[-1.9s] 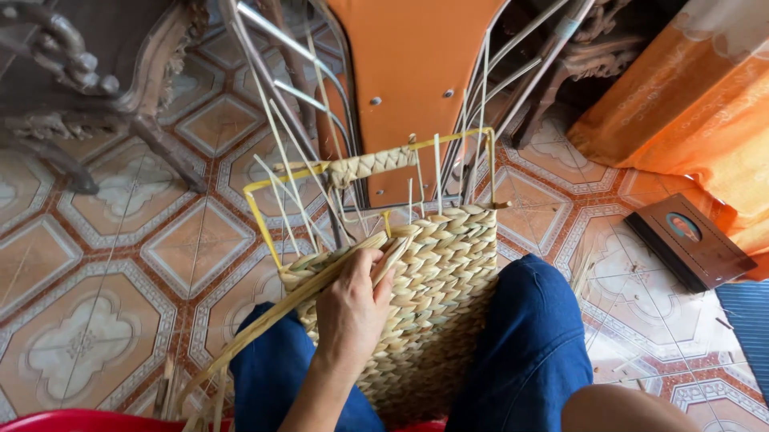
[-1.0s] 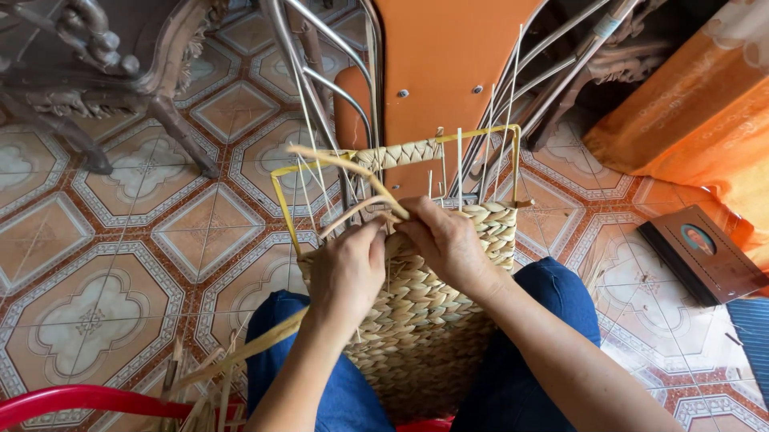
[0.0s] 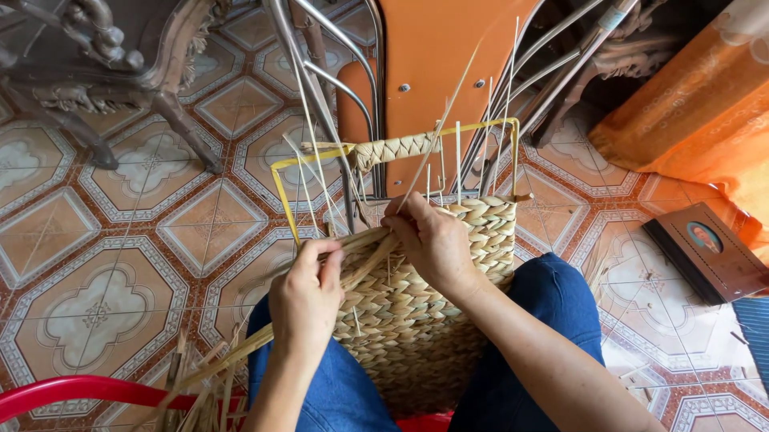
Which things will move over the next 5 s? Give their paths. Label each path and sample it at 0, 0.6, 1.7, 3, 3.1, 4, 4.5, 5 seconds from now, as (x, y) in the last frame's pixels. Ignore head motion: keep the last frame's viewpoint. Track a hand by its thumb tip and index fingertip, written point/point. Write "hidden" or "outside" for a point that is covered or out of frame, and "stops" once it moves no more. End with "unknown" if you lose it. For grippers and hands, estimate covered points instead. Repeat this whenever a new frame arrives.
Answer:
long dried straw strand: (258, 340) (216, 297) (225, 275) (214, 322) (236, 295) (234, 316) (233, 328) (221, 337)
short dried straw strand: (364, 266) hidden hidden (337, 281) (365, 255) (325, 189) (273, 250) (298, 266)
left hand: (346, 255)/(343, 249) (348, 256)/(350, 244) (373, 236)/(370, 231) (332, 250)/(307, 248) (371, 264)/(338, 252) (345, 240)/(339, 226) (350, 266)/(347, 251) (330, 262)/(314, 242)
right hand: (390, 219)/(395, 214) (373, 245)/(371, 223) (388, 217)/(385, 209) (369, 223)/(376, 217) (370, 224)/(376, 213) (358, 225)/(367, 221) (345, 231)/(343, 224) (349, 224)/(356, 216)

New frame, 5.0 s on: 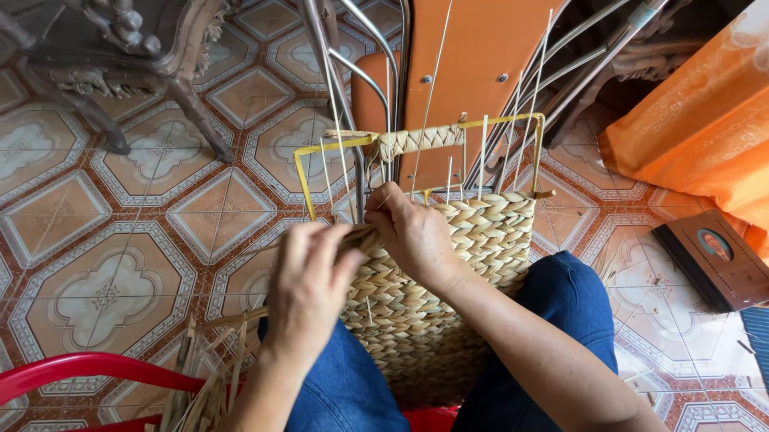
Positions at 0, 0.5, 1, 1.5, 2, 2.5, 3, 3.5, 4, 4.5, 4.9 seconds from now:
long dried straw strand: (243, 317) (233, 271) (223, 226) (177, 270) (308, 235) hidden hidden hidden (301, 264) (308, 262) (307, 264)
short dried straw strand: (321, 250) (342, 266) (362, 281) (357, 282) (316, 273) (322, 232) (327, 189) (272, 239) (286, 242) (287, 226) (286, 228)
left hand: (352, 249)/(337, 227) (333, 241)/(333, 231) (349, 207)/(347, 188) (298, 233)/(303, 204) (314, 239)/(291, 239) (322, 242)/(315, 235) (326, 221)/(321, 208) (328, 243)/(308, 221) (256, 269)/(247, 253) (263, 420)/(261, 407) (217, 422)/(217, 407)
right hand: (371, 212)/(379, 203) (358, 245)/(358, 221) (368, 214)/(370, 205) (354, 211)/(355, 211) (355, 214)/(363, 205) (343, 235)/(344, 214) (348, 217)/(351, 207) (335, 228)/(332, 218) (342, 227)/(343, 209) (356, 245)/(343, 202) (356, 246)/(343, 204)

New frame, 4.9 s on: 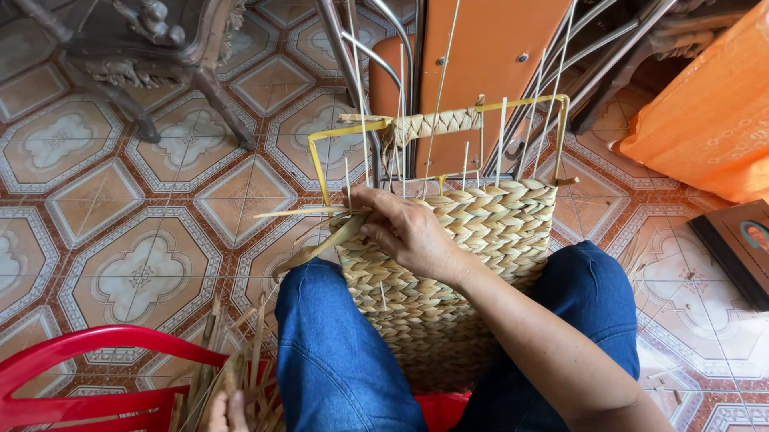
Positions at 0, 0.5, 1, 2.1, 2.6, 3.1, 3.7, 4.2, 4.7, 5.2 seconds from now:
woven basket with yellow wire frame: (441, 269) (437, 280) (439, 284) (431, 281) (434, 282) (433, 280) (432, 277) (437, 278) (439, 278) (427, 287)
short dried straw strand: (298, 212) (295, 212) (278, 195) (282, 186) hidden hidden hidden hidden hidden hidden
long pale straw strand: (231, 378) (285, 246) (351, 211) (263, 281) (262, 290) (337, 227) (232, 215) (229, 81) (349, 124) (246, 238)
left hand: (238, 398)/(238, 384) (280, 256)/(279, 235) (341, 209)/(339, 203) (348, 220)/(340, 210) (340, 246)/(328, 232) (330, 232)/(329, 219) (269, 232)/(251, 229) (324, 211)/(324, 206) (299, 194)/(316, 197) (193, 244)/(223, 227)
right hand: (366, 232)/(353, 190) (362, 227)/(353, 193) (364, 218)/(374, 212) (362, 242)/(366, 235) (347, 194)/(358, 187) (346, 196)/(353, 195) (324, 218)/(327, 202) (342, 192)/(351, 182) (338, 197)/(340, 188) (322, 201)/(317, 191)

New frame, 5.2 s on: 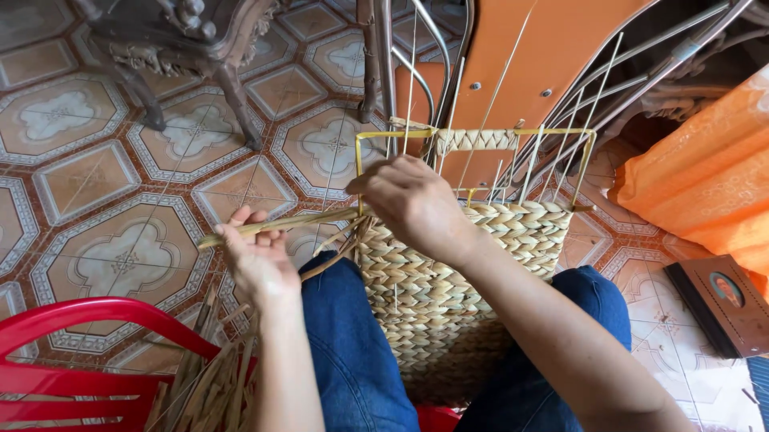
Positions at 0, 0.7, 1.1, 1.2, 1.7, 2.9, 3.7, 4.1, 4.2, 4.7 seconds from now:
long pale straw strand: (282, 223) (185, 233) (225, 229) (244, 240) (310, 261) (414, 302) (379, 296) (480, 229) (476, 180) (455, 196)
tan dried straw strand: hidden hidden hidden hidden hidden (494, 355) (403, 327) (396, 280) (395, 275) (397, 296)
left hand: (227, 223)/(254, 211) (360, 247)/(357, 233) (347, 222)/(345, 217) (347, 215)/(342, 204) (355, 207)/(364, 201) (361, 212)/(373, 201) (370, 213)/(382, 206) (374, 212)/(379, 205) (371, 207)/(373, 202) (362, 207)/(371, 197)
right hand: (365, 195)/(362, 185) (318, 195)/(326, 191) (322, 201)/(332, 194) (327, 208)/(335, 199) (385, 199)/(381, 180) (433, 293)/(425, 291) (382, 257)/(393, 255) (442, 195)/(418, 216) (437, 184)/(411, 205) (380, 243)/(375, 233)

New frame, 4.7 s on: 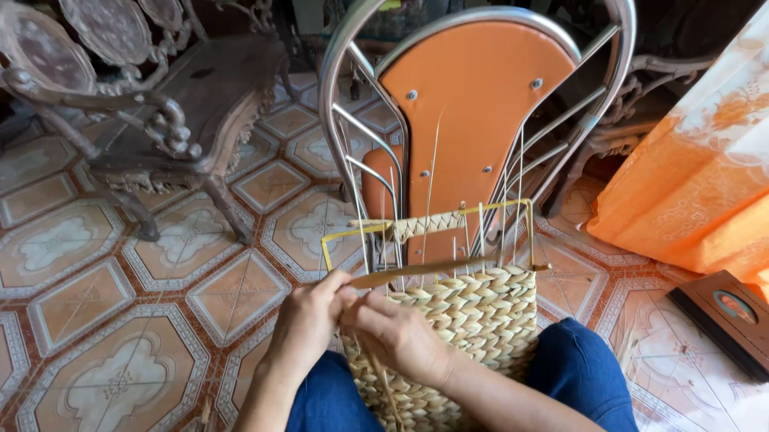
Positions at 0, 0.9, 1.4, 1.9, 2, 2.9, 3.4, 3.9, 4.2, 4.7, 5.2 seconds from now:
woven basket with yellow wire frame: (440, 354) (441, 354) (444, 354) (442, 355) (443, 352) (441, 348) (445, 344) (447, 342) (445, 340) (445, 337) (440, 341)
long pale straw strand: (427, 268) (455, 300) (490, 279) (496, 278) (533, 304) (548, 291) (503, 313) (436, 304) (472, 276) (501, 247) (536, 217)
tan dried straw strand: (382, 378) (369, 309) (386, 292) (444, 350) (447, 359) (411, 294) (406, 192) (426, 281) (419, 300) (415, 280) (436, 307)
left hand: (341, 290)/(349, 280) (350, 293)/(358, 285) (363, 290)/(357, 285) (371, 287)/(371, 283) (373, 289)/(375, 286) (381, 287)/(377, 279) (377, 274)/(379, 273) (389, 274)/(393, 269) (391, 281)/(384, 272) (401, 272)/(399, 268) (400, 274)/(400, 275)
right hand: (358, 327)/(351, 318) (379, 326)/(390, 319) (410, 271)/(393, 269) (415, 293)/(397, 285) (418, 300)/(409, 273) (435, 305)/(440, 293) (400, 287)/(398, 277) (449, 287)/(467, 279) (438, 320)/(448, 301) (429, 279)/(425, 260) (461, 268)/(440, 266)

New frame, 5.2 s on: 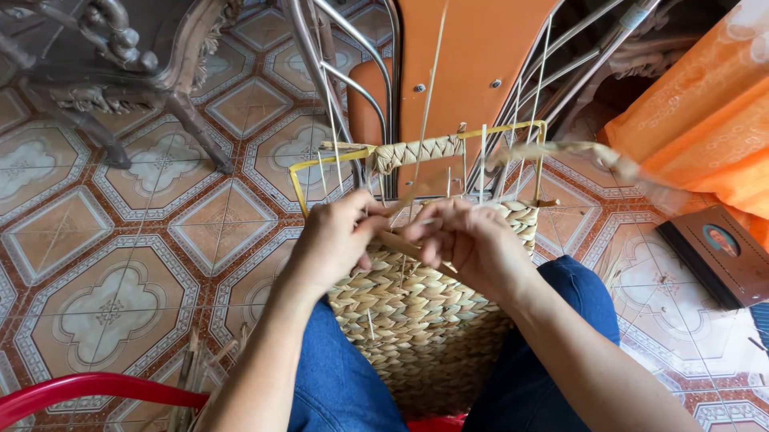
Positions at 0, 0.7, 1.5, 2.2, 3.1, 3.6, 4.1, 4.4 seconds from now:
long pale straw strand: (541, 149) (466, 218) (549, 194) (569, 185) hidden hidden hidden hidden
tan dried straw strand: (421, 256) (464, 274) (367, 204) (441, 219) (475, 193) (451, 159) (393, 204) (383, 208)
left hand: (381, 219)/(381, 220) (372, 224)/(366, 218) (381, 218)/(382, 217) (403, 220)/(402, 210) (426, 234)/(422, 225) (419, 251)/(419, 240) (434, 244)/(422, 229) (428, 235)/(423, 217)
right hand: (449, 212)/(426, 210) (465, 234)/(480, 219) (415, 226)/(415, 208) (468, 218)/(493, 212) (502, 176)/(517, 163) (440, 246)/(426, 219) (442, 219)/(446, 203) (431, 206)/(440, 192)

